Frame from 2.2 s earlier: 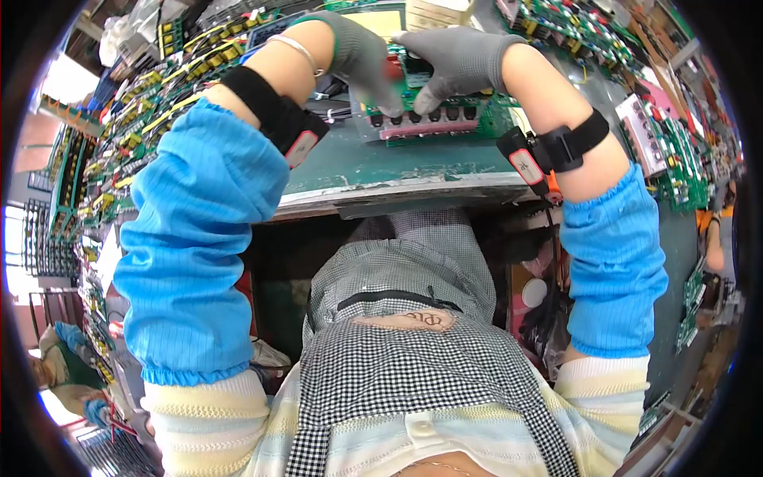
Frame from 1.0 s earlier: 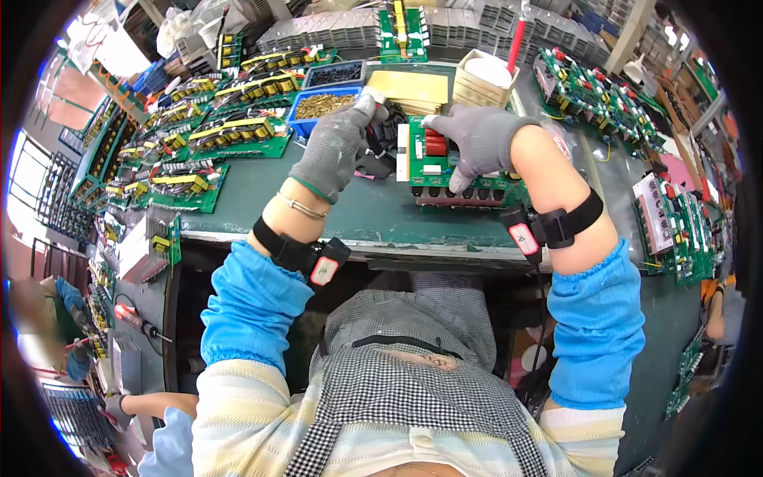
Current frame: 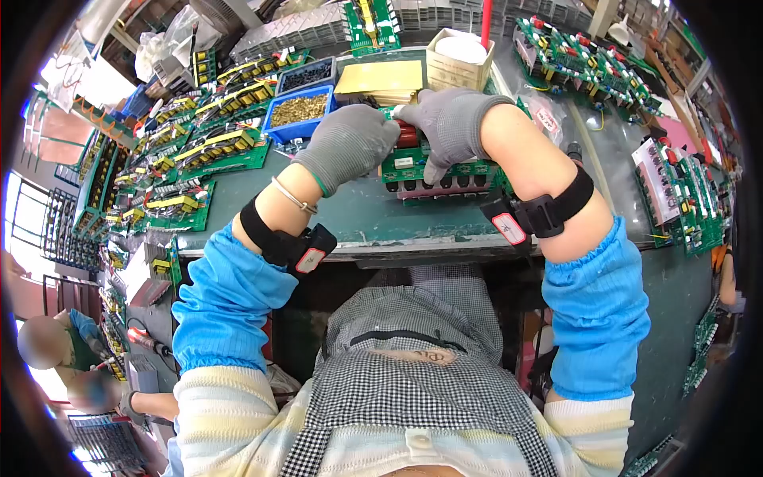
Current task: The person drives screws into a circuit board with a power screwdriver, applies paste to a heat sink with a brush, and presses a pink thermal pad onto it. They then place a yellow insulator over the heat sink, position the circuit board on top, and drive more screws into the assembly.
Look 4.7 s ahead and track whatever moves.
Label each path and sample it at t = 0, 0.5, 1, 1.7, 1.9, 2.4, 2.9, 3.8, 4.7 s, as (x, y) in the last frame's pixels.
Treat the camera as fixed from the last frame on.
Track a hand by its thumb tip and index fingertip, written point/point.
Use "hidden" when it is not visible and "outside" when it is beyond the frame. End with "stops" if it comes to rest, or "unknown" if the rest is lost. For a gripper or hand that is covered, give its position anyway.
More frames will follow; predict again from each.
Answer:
orange and grey power screwdriver: (575, 154) (575, 154) (575, 154) hidden hidden hidden hidden (567, 203) (649, 137)
left hand: (379, 148)/(375, 144) (395, 132)/(373, 140) (389, 144)/(382, 133) (364, 143)/(368, 112) (350, 159)/(355, 130) (362, 179)/(359, 147) (344, 171)/(339, 138) (318, 119)/(310, 113) (270, 105)/(282, 100)
right hand: (439, 180)/(407, 116) (438, 181)/(408, 114) (432, 184)/(411, 126) (433, 178)/(399, 111) (432, 183)/(397, 113) (437, 180)/(393, 115) (437, 179)/(396, 111) (575, 187)/(561, 170) (644, 140)/(634, 98)

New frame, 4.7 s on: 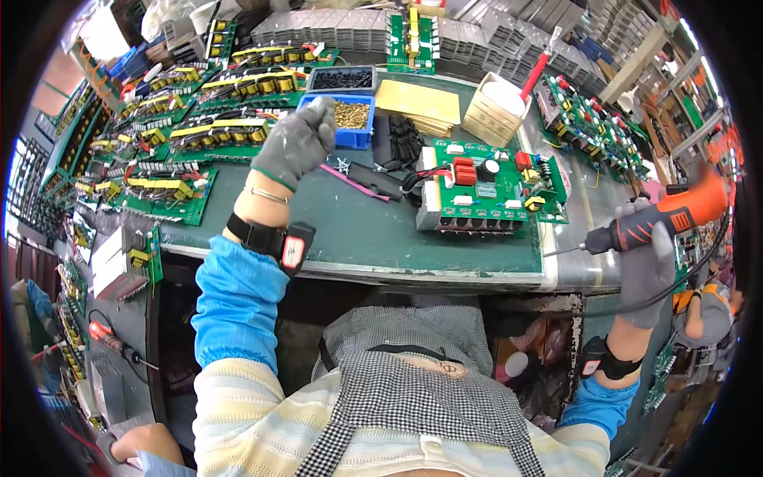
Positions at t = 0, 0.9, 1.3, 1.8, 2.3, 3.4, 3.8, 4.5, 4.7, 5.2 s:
orange and grey power screwdriver: (656, 221) (570, 177) (560, 155) (576, 172) (576, 172) (593, 188) (599, 189) (620, 195) (617, 180) (571, 113)
black end plate: (376, 181) (376, 181) (376, 181) (376, 181) (376, 181) (384, 184) (363, 160) (418, 172) (419, 169) (421, 165)
left hand: (316, 102)/(330, 100) (365, 180)/(385, 196) (374, 196)/(388, 211) (386, 185)/(400, 204) (409, 197)/(411, 204) (367, 185)/(370, 156) (355, 172)/(338, 166) (414, 163)/(407, 173) (417, 159)/(411, 174) (416, 156)/(412, 173)
right hand: (657, 227)/(652, 190) (511, 176)/(547, 111) (530, 140)/(557, 98) (569, 159)/(588, 116) (569, 156)/(584, 126) (597, 175)/(614, 137) (603, 178)/(621, 138) (638, 183)/(645, 143) (626, 169)/(638, 127) (518, 106)/(547, 71)

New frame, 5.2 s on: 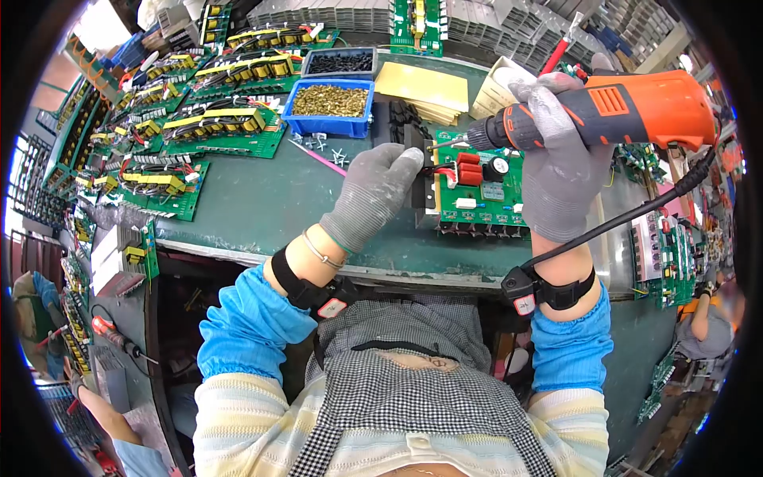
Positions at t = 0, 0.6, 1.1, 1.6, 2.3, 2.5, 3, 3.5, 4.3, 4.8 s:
orange and grey power screwdriver: (596, 114) (485, 25) (514, 14) (596, 84) (642, 162) (642, 169) (652, 182) (618, 162) (510, 81) (498, 84)
black end plate: (416, 167) (418, 170) (414, 177) (414, 177) (414, 177) (414, 177) (414, 177) (415, 176) (417, 183) (418, 185)
left hand: (415, 152)/(411, 169) (416, 154)/(405, 174) (370, 118)/(396, 143) (378, 141)/(403, 140) (421, 197)/(413, 182) (427, 201)/(421, 186) (410, 235)/(395, 111) (430, 226)/(422, 120) (429, 223)/(427, 135) (430, 225)/(423, 148)
right hand: (535, 104)/(571, 63) (438, 41)/(450, 23) (467, 48)/(459, 6) (570, 68)/(559, 28) (649, 163)/(651, 72) (645, 166)/(655, 86) (641, 165)/(650, 113) (587, 156)/(610, 97) (479, 122)/(458, 20) (429, 200)/(375, 70)

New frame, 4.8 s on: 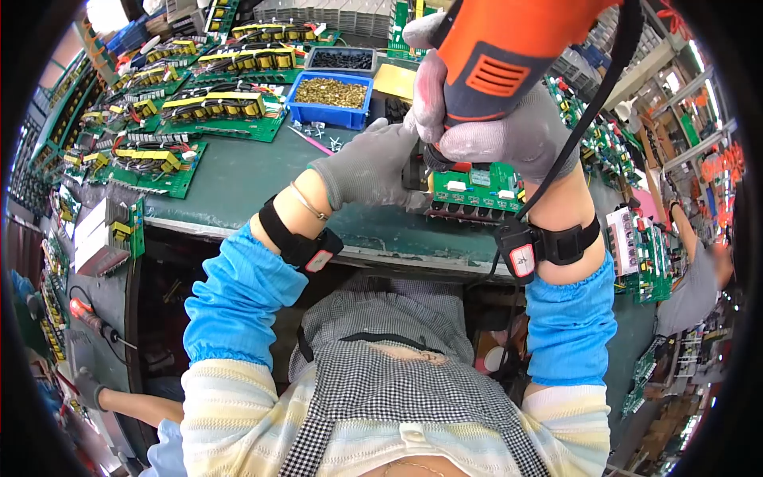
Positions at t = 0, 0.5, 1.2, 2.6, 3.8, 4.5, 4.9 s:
green circuit board with red capacitors and heat sink: (479, 179) (479, 179) (501, 183) (482, 175) stops
orange and grey power screwdriver: (501, 66) (678, 282) (562, 270) (579, 278) (467, 334) (477, 330) (523, 331)
black end plate: (415, 167) (415, 155) (418, 136) (411, 156) hidden hidden hidden
left hand: (424, 206)/(420, 136) (421, 209)/(419, 92) (477, 209)/(499, 164) (341, 92)/(348, 97) (481, 180)/(474, 186) (501, 188)/(501, 194) (531, 199)/(525, 130)
right hand: (448, 144)/(408, 50) (647, 284)/(687, 228) (570, 258)/(566, 249) (605, 297)/(587, 222) (459, 336)/(454, 298) (469, 358)/(457, 319) (522, 345)/(511, 312)

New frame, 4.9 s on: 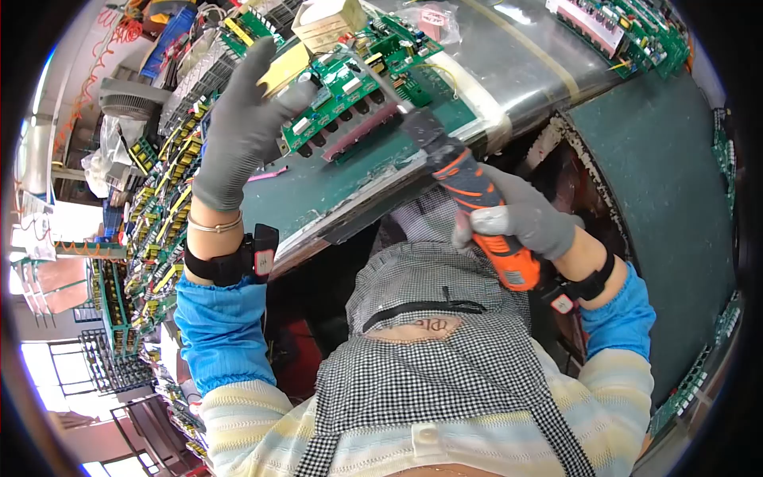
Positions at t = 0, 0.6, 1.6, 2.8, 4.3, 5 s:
green circuit board with red capacitors and heat sink: (352, 89) (355, 79) (356, 73) (348, 71) stops
orange and grey power screwdriver: (475, 200) (464, 242) (463, 91) (474, 111) (469, 224) (460, 233)
left hand: (308, 83)/(273, 43) (347, 139)/(330, 78) (386, 98)/(329, 82) (335, 133)/(295, 75) (334, 118)/(328, 72) (332, 114)/(331, 71)
right hand: (475, 221)/(449, 188) (472, 261)/(441, 237) (481, 57)/(442, 56) (485, 112)/(451, 79) (468, 198)/(435, 217) (450, 203)/(430, 226)

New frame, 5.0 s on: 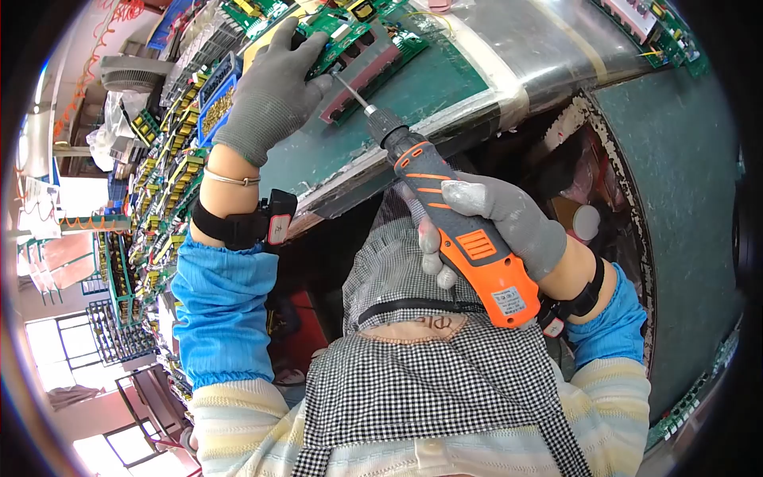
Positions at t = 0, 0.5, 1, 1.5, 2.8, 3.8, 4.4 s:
green circuit board with red capacitors and heat sink: (340, 30) (337, 40) (345, 29) (334, 44) (384, 48) (311, 63) (331, 63)
orange and grey power screwdriver: (457, 221) (452, 208) (460, 207) (489, 175) (527, 129) outside (519, 72)
black end plate: hidden hidden hidden (265, 107) (446, 104) outside outside
left hand: (322, 79)/(321, 32) (323, 76)/(325, 32) (328, 81)/(317, 37) (231, 100)/(250, 98) (332, 62)/(342, 50) (335, 80)/(302, 14) (384, 60)/outside
right hand: (447, 185)/(423, 209) (443, 174)/(425, 194) (456, 191)/(430, 190) (495, 185)/(467, 137) (588, 95)/(500, 43) outside (554, 49)/(496, 6)

